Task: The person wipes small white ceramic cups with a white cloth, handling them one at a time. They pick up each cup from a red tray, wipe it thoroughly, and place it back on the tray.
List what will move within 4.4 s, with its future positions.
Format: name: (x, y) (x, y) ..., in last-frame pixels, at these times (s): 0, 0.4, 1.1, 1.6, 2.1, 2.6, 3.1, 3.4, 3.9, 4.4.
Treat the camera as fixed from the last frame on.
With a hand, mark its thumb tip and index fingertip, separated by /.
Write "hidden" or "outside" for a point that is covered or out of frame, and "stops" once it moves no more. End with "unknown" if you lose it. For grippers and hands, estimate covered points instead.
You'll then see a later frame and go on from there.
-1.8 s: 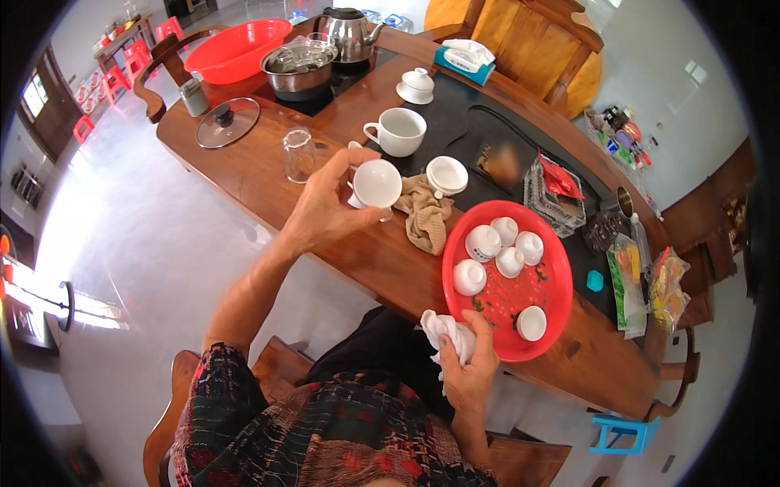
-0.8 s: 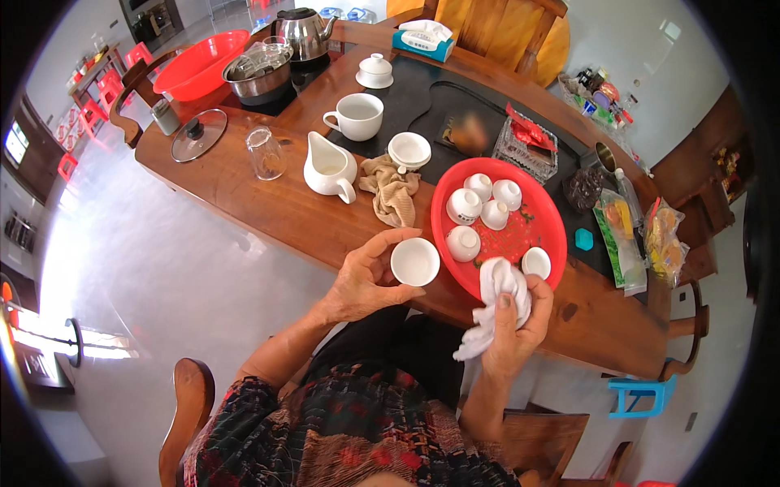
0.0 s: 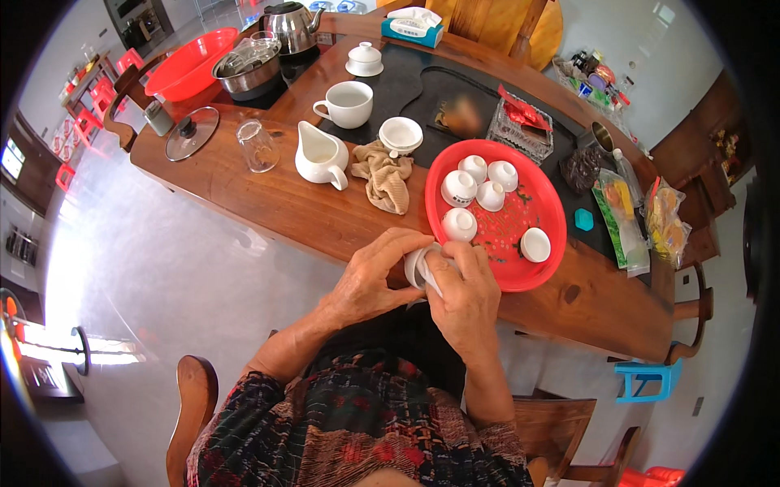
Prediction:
white cloth: (431, 268) (463, 299) (466, 296) (466, 256) (457, 258) (435, 284) (461, 267) (466, 271) (433, 271) (461, 268)
small white ceramic cup: (418, 268) (434, 271) (429, 270) (441, 279) (453, 287) (441, 257) (445, 282) (441, 267) (433, 241) hidden
left hand: (424, 290)/(431, 241) (433, 299)/(443, 248) (440, 299)/(440, 251) (443, 282)/(450, 258) (429, 280)/(454, 264) (409, 249)/(450, 256) (436, 273)/(456, 262) (449, 287)/(453, 275) (409, 244)/(435, 243) (428, 273)/(448, 264)
right hand: (434, 280)/(433, 260) (455, 306)/(458, 282) (454, 312)/(474, 275) (471, 277)/(472, 239) (477, 273)/(473, 241) (425, 305)/(430, 296) (457, 267)/(476, 239) (476, 250)/(484, 234) (427, 286)/(438, 275) (465, 264)/(486, 241)

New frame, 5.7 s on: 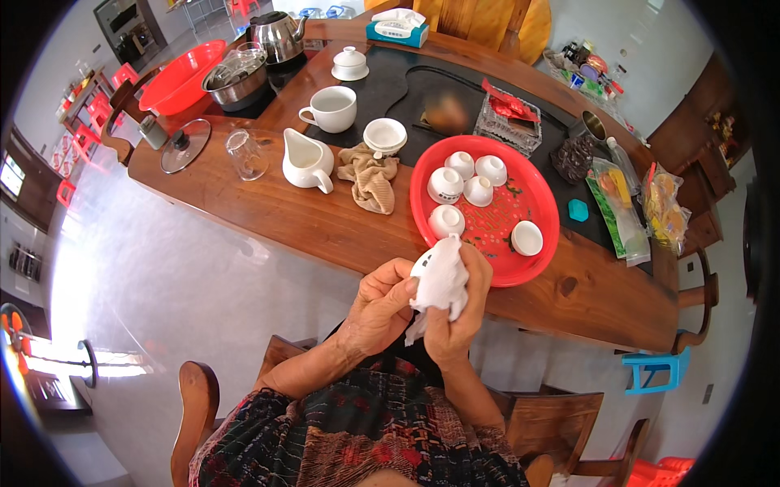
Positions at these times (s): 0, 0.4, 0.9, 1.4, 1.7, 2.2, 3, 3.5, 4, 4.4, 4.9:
white cloth: (442, 281) (445, 285) (444, 285) (441, 288) (420, 290) (437, 283) (418, 273) (441, 298) (418, 283) (409, 275) (391, 320)
small white ceramic cup: (424, 264) (421, 267) hidden hidden hidden hidden (407, 264) (407, 273) (388, 273) (390, 256) (382, 257)
left hand: (410, 280)/(418, 281) (402, 276)/(411, 280) (409, 287)/(424, 284) (408, 268)/(421, 254) (403, 270)/(419, 241) (415, 279)/(428, 266) (391, 261)/(415, 238) (388, 258)/(415, 239) (384, 257)/(399, 248) (392, 254)/(415, 243) (378, 243)/(389, 215)
right hand: (433, 289)/(465, 247) (436, 290)/(455, 248) (431, 287)/(449, 256) (431, 283)/(440, 274) (417, 297)/(422, 282) (427, 279)/(438, 251) (424, 287)/(420, 260) (441, 297)/(444, 272) (412, 291)/(421, 266) (399, 291)/(425, 251) (395, 300)/(389, 287)

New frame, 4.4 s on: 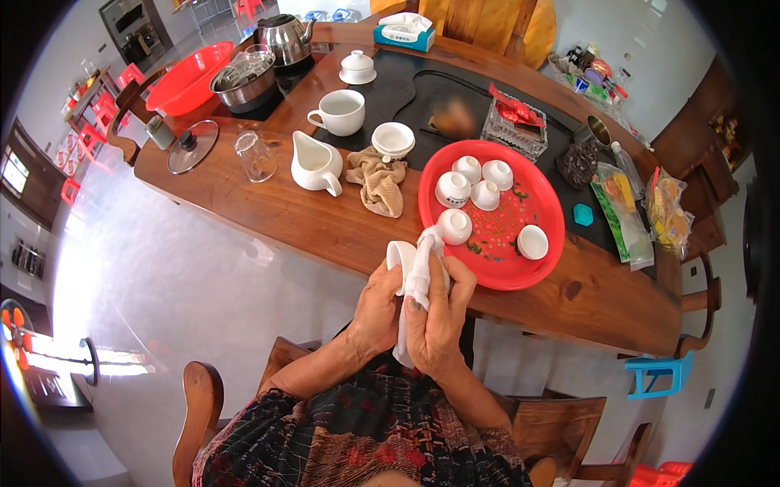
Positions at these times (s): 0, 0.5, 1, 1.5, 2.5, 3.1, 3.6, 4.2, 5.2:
white cloth: (418, 278) (400, 323) (412, 279) (428, 272) (460, 327) (486, 327) (486, 322) (516, 337) (467, 325)
small white ceramic cup: (399, 259) (390, 259) (395, 265) (413, 287) (411, 254) (456, 222) stops
small white ceramic cup: (533, 242) (533, 242) (533, 242) (533, 242) (533, 242) (533, 242) (533, 242) (533, 242) (309, 128)
left hand: (401, 257)/(424, 246) (388, 245)/(398, 218) (404, 261)/(417, 236) (412, 294)/(434, 251) (429, 279)/(417, 232) (457, 242)/(461, 204) (464, 245)/(466, 206) (515, 250)/(522, 244) (302, 131)/(309, 134)
right hand: (408, 294)/(434, 254) (403, 303)/(398, 290) (417, 289)/(415, 262) (430, 287)/(426, 251) (455, 329)/(454, 307) (484, 324)/(487, 306) (482, 319)/(486, 301) (516, 334)/(522, 318) (469, 321)/(471, 308)

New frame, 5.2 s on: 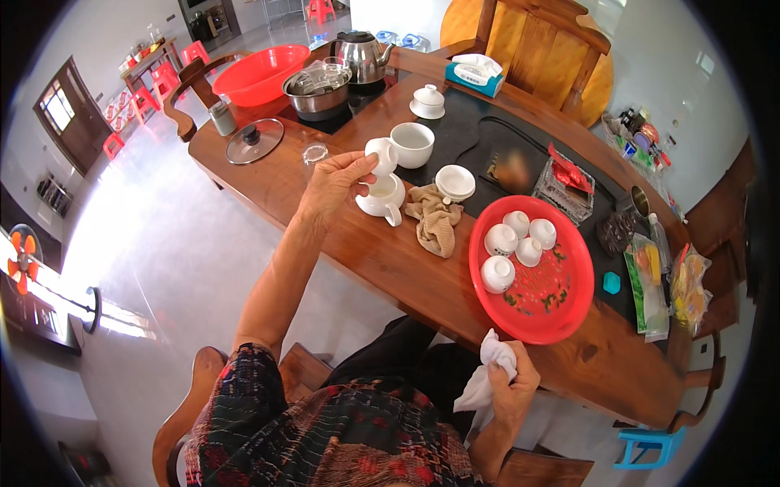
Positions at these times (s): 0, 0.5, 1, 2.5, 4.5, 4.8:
white cloth: (489, 368) (497, 320) (493, 279) (457, 329) (452, 336) (495, 319)
small white ceramic cup: (381, 156) (440, 205) (485, 281) (467, 290) (451, 280) (451, 294)
left hand: (374, 156)/(379, 160) (423, 217)/(436, 211) (474, 299)/(481, 293) (454, 280)/(475, 275) (436, 272)/(452, 257) (437, 279)/(455, 273)
right hand: (491, 365)/(496, 353) (505, 324)/(518, 287) (524, 253)/(501, 241) (457, 323)/(464, 307) (459, 321)/(472, 295) (537, 306)/(546, 283)

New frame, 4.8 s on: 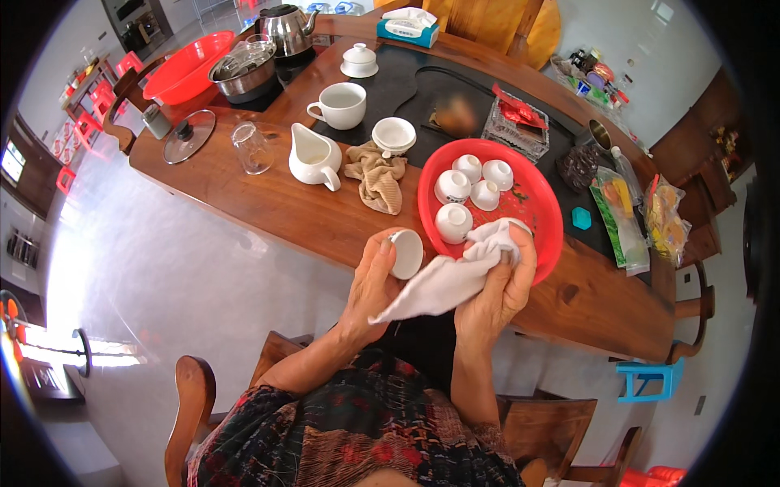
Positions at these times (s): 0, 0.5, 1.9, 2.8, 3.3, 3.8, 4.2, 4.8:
white cloth: (457, 273) (446, 276) (436, 283) (435, 296) (449, 279) (429, 265) (440, 258) (432, 269)
small white ceramic cup: (405, 253) (416, 262) (415, 307) hidden hidden hidden hidden hidden
left hand: (386, 240)/(406, 230) (388, 240)/(423, 235) (430, 278)/(435, 254) (431, 277)/(439, 262) (430, 296)/(431, 292) (399, 247)/(410, 257) (411, 271)/(416, 279) (398, 253)/(418, 258)
right hand: (501, 252)/(508, 226) (442, 277)/(457, 254) (428, 275)/(425, 249) (426, 298)/(435, 279) (451, 246)/(440, 254) (415, 276)/(435, 243) (454, 238)/(437, 229) (433, 279)/(453, 235)

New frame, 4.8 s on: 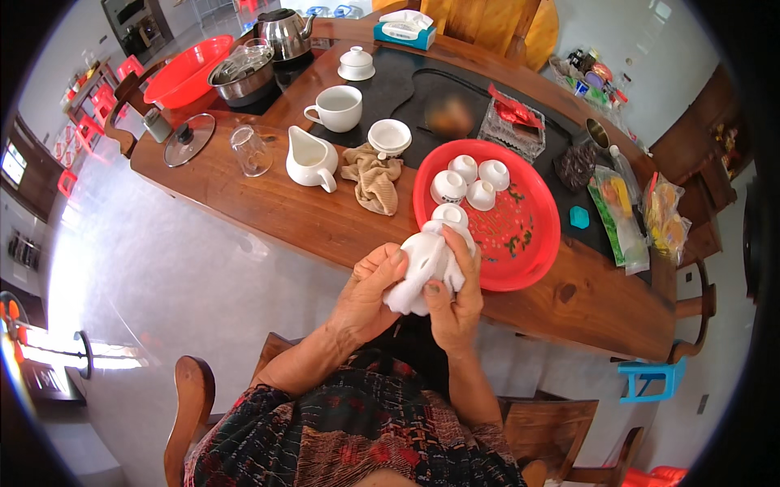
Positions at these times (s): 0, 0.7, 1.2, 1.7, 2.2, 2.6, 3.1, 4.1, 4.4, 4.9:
white cloth: (427, 268) (438, 287) (436, 267) (432, 269) (422, 281) (441, 294) (464, 293) (529, 325) (526, 325) (520, 321)
small white ceramic cup: hidden hidden (415, 254) (416, 256) (417, 258) (418, 259) (432, 278) (489, 246) (477, 251) (475, 253)
left hand: (393, 252)/(413, 257) (410, 272)/(416, 277) (405, 261)/(417, 271) (406, 279)/(413, 298) (390, 252)/(409, 253) (398, 252)/(422, 242) (440, 301)/(436, 249) (484, 264)/(491, 230) (474, 267)/(476, 237) (467, 238)/(467, 187)
right hand: (427, 278)/(447, 234) (437, 284)/(445, 248) (412, 285)/(426, 247) (438, 244)/(427, 237) (420, 279)/(442, 242) (440, 285)/(451, 260) (461, 277)/(465, 258) (546, 312)/(547, 304) (543, 311)/(544, 304) (539, 310)/(540, 303)

